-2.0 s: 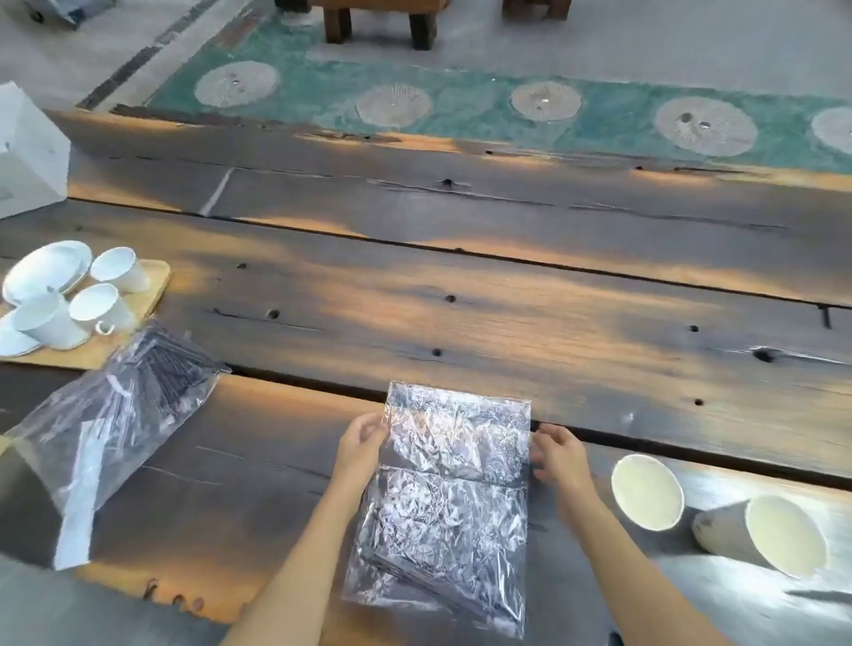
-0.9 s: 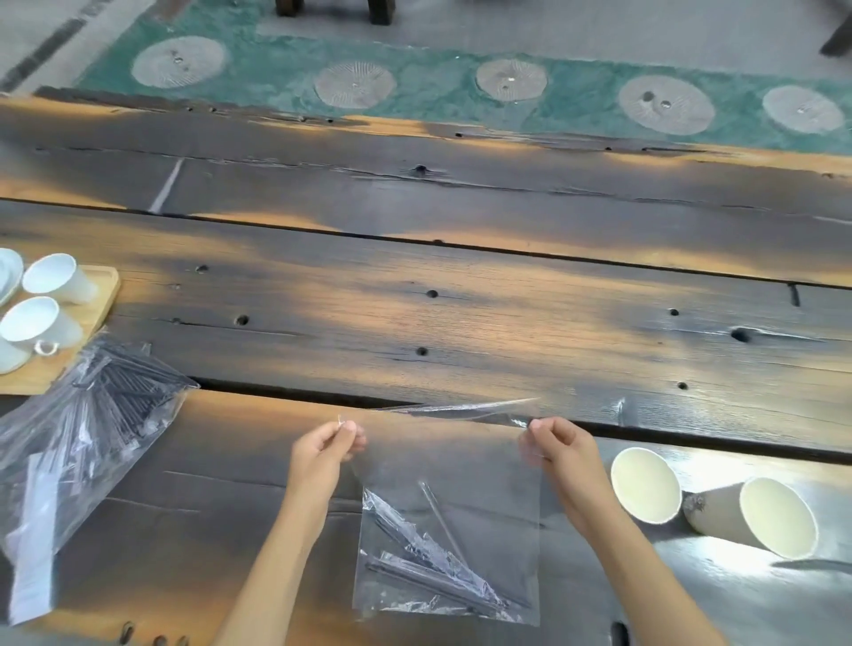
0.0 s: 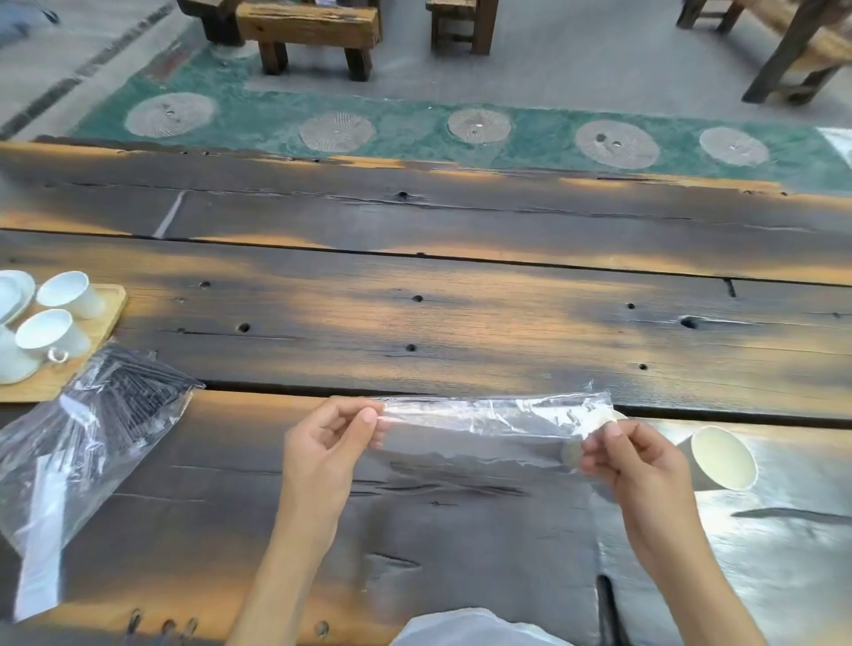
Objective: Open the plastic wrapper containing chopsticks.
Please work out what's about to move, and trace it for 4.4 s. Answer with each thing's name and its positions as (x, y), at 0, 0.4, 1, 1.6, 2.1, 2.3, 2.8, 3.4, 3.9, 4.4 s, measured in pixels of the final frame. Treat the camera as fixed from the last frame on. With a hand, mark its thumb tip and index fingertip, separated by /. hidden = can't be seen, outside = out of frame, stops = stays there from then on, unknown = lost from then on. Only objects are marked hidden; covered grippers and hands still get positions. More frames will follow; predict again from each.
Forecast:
clear plastic wrapper: (473, 456) (473, 450) (504, 498) (487, 480) (486, 449) (491, 449) (494, 452) (486, 485) (496, 374) (594, 275)
bunch of bare black chopsticks: (446, 490) (446, 495) (482, 529) (456, 547) (457, 507) (486, 525) (518, 517) (511, 551) (524, 488) (479, 369)
bunch of clear-sleeved chopsticks: hidden hidden hidden hidden hidden hidden hidden hidden (528, 491) (474, 382)
left hand: (369, 411)/(381, 408) (380, 394)/(391, 397) (443, 425)/(420, 393) (434, 413)/(436, 421) (383, 385)/(394, 399) (379, 382)/(382, 380) (478, 397)/(469, 409) (492, 365)/(483, 387) (369, 348)/(357, 325) (495, 371)/(488, 354)
right hand: (607, 427)/(597, 441) (569, 400)/(576, 380) (459, 402)/(463, 420) (552, 382)/(552, 353) (576, 422)/(579, 438) (591, 395)/(599, 425) (597, 391)/(596, 422) (573, 404)/(576, 438) (598, 303)/(581, 317) (770, 281)/(796, 263)

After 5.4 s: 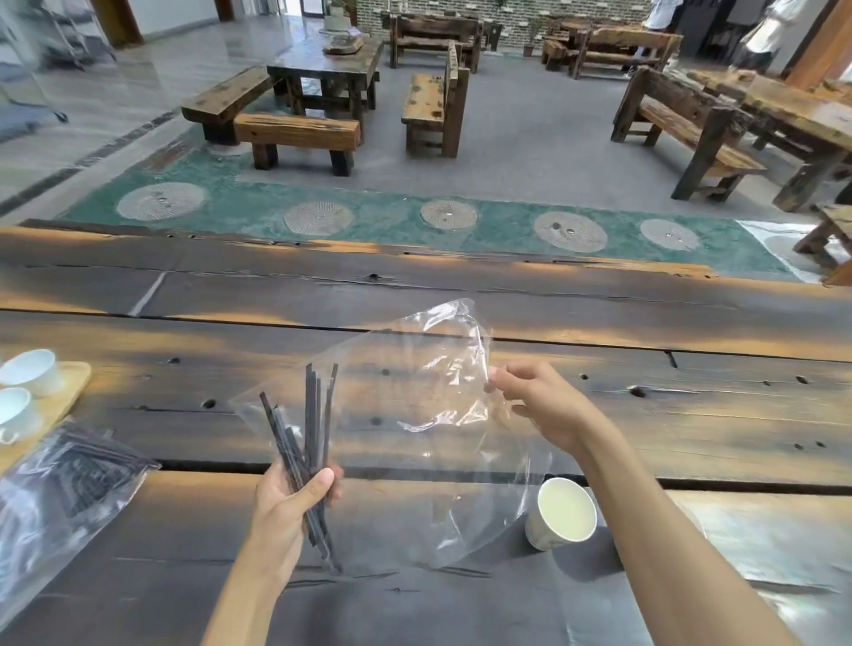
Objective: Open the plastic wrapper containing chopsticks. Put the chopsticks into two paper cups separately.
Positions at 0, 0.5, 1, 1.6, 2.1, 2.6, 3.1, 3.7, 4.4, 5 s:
clear plastic wrapper: (406, 433) (408, 448) (468, 505) (466, 539) (480, 530) (482, 532) (470, 529) (320, 489) (306, 483) (306, 483)
bunch of bare black chopsticks: (311, 459) (301, 470) (337, 469) (389, 496) (408, 493) (422, 492) (429, 485) (499, 412) (449, 512) (445, 569)
bunch of clear-sleeved chopsticks: (300, 466) (290, 476) (335, 477) (385, 503) (403, 497) (419, 494) (424, 485) (492, 412) (444, 498) (444, 547)
left hand: (330, 472)/(328, 459) (321, 471)/(315, 460) (354, 472)/(356, 464) (389, 460)/(408, 459) (398, 465)/(400, 467) (350, 446)/(356, 455) (353, 471)/(361, 478) (261, 564)/(261, 561) (360, 534)/(367, 531) (395, 589)/(405, 586)
right hand: (483, 373)/(488, 399) (506, 394)/(517, 404) (477, 464)/(439, 440) (396, 481)/(399, 478) (401, 464)/(403, 481) (422, 464)/(426, 473) (434, 463)/(435, 468) (504, 402)/(506, 405) (449, 489)/(452, 494) (463, 538)/(467, 535)

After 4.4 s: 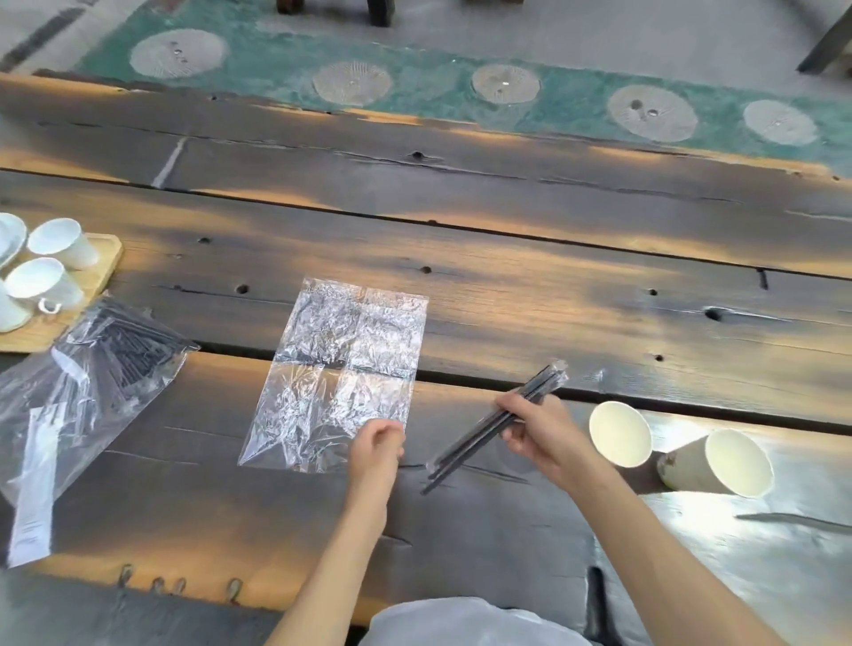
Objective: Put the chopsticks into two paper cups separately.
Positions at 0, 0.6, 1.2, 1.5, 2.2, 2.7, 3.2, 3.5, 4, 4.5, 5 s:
bunch of bare black chopsticks: (493, 426) (475, 474) (476, 480) (474, 474) (483, 475) (491, 478) (492, 467) (492, 460) (487, 469) (510, 471) (512, 477)
bunch of clear-sleeved chopsticks: (498, 421) (484, 460) (513, 454) (510, 452) (515, 465) (537, 477) stops
left hand: (397, 436)/(405, 434) (428, 484)/(439, 483) (465, 466)/(459, 458) (452, 463)/(438, 456) (487, 467)/(475, 462) (494, 462)/(476, 464) (477, 464)/(478, 464) (500, 456)/(496, 468) (499, 468)/(508, 483) (522, 476)/(525, 497) (534, 466)/(535, 489)
right hand: (494, 403)/(497, 409) (499, 446)/(503, 443) (498, 477)/(492, 485) (499, 465)/(503, 463) (512, 474)/(515, 478) (518, 478)/(525, 485) (519, 473)/(525, 474) (507, 453)/(518, 455) (499, 454)/(500, 466) (556, 369)/(523, 400) (555, 380)/(536, 399)

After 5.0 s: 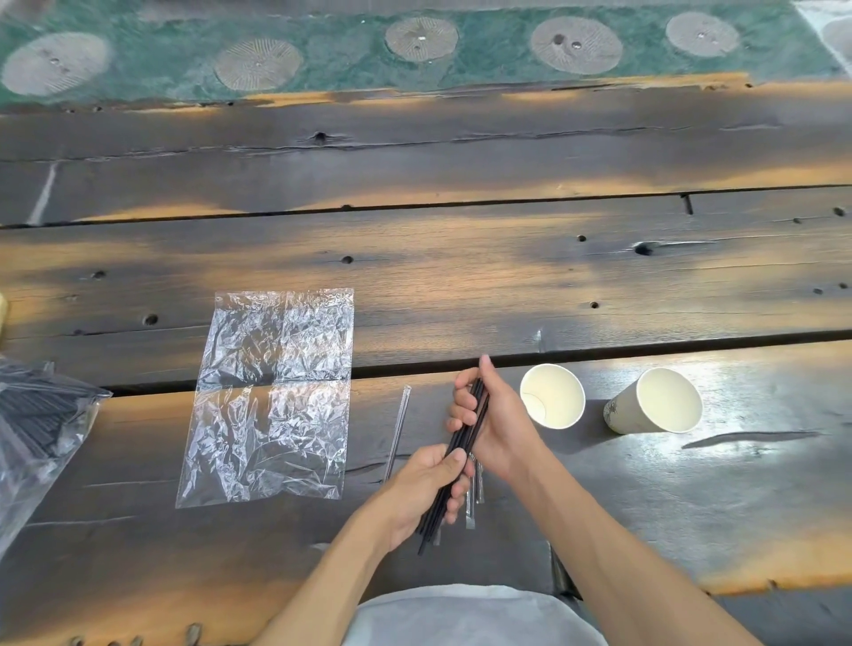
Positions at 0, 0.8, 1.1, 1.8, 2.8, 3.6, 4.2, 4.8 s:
bunch of bare black chopsticks: (453, 462) (502, 417) (554, 393) (562, 386) stops
bunch of clear-sleeved chopsticks: (473, 490) (473, 490) (473, 490) (473, 490) (445, 464) (548, 430) (783, 402) (678, 395)
left hand: (465, 451)/(469, 474) (494, 436)/(494, 463) (490, 426)/(495, 444) (374, 447)/(380, 437) (435, 459)/(448, 440) (507, 453)/(516, 467) (606, 466)/(622, 474) (542, 481)/(553, 480)
right hand: (474, 358)/(456, 383) (514, 382)/(510, 391) (568, 375)/(565, 386) (605, 362)/(605, 354) (438, 444)/(448, 447) (535, 437)/(535, 432) (824, 403)/(838, 396) (761, 343)/(761, 317)

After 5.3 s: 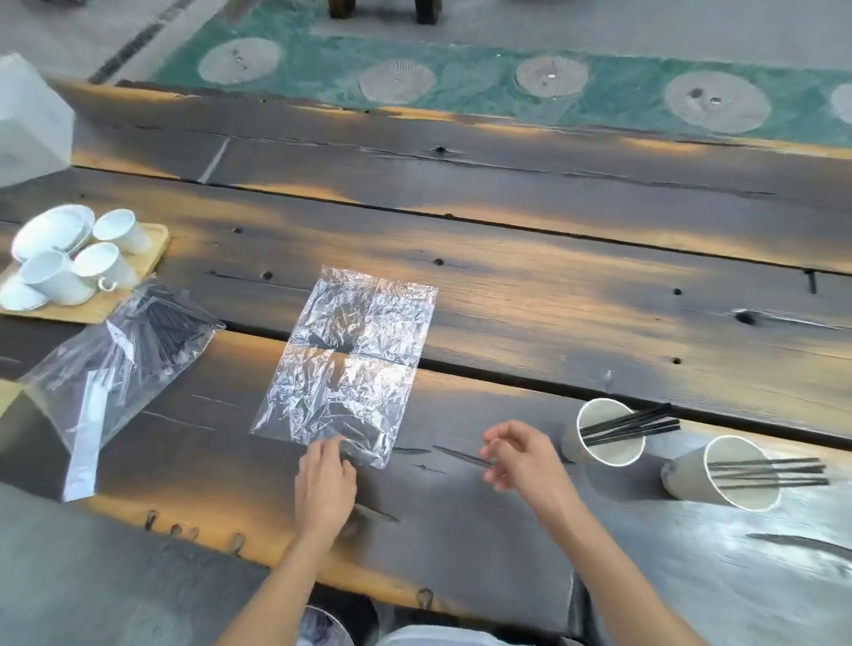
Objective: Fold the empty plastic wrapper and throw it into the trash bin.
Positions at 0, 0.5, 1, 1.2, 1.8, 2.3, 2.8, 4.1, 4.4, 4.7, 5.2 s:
clear plastic wrapper: (349, 365) (381, 375) (386, 375) (397, 383) (398, 395) (382, 388) (393, 389) (410, 439) (407, 437) (405, 436) (415, 432)
left hand: (343, 462)/(340, 440) (374, 478)/(376, 453) (345, 482)/(351, 449) (354, 503)/(364, 468) (336, 388)/(324, 370) (327, 351)/(312, 333) (336, 350)/(338, 355) (330, 422)/(321, 401) (338, 433)/(349, 431) (375, 476)/(387, 474) (365, 427)/(372, 438)
right hand: (496, 449)/(486, 444) (450, 461)/(436, 452) (453, 456)/(443, 456) (460, 471)/(461, 458) (468, 366)/(464, 365) (462, 364)/(456, 369) (452, 370)/(447, 370) (480, 430)/(485, 412) (478, 427)/(468, 430) (423, 476)/(413, 488) (500, 452)/(487, 440)

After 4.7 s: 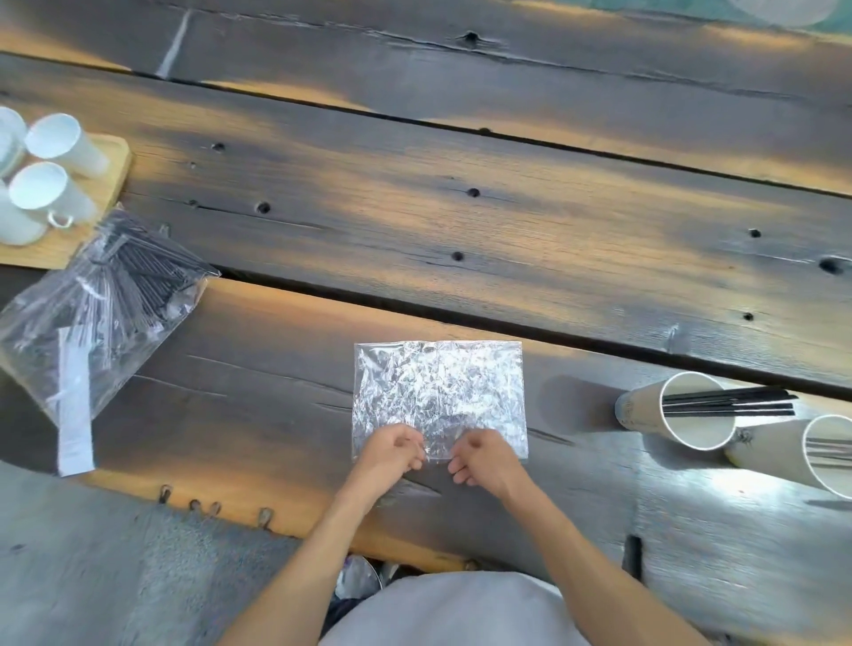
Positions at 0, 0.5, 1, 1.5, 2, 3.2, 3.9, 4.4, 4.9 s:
clear plastic wrapper: (439, 400) (451, 395) (460, 397) (476, 380) (468, 381) (461, 410) (455, 408) (457, 406) (448, 419)
left hand: (412, 448)/(426, 446) (400, 395)/(408, 408) (422, 337)/(436, 334) (421, 367)/(427, 358) (413, 370)/(417, 372) (414, 371)/(413, 352) (434, 401)/(444, 390) (407, 403)/(388, 384) (408, 427)/(404, 424)
right hand: (466, 448)/(454, 459) (551, 422)/(536, 408) (539, 421)/(529, 422) (543, 401)/(541, 395) (519, 379)/(516, 379) (523, 384)/(512, 380) (480, 413)/(465, 399) (543, 418)/(528, 409) (524, 417)/(519, 436)

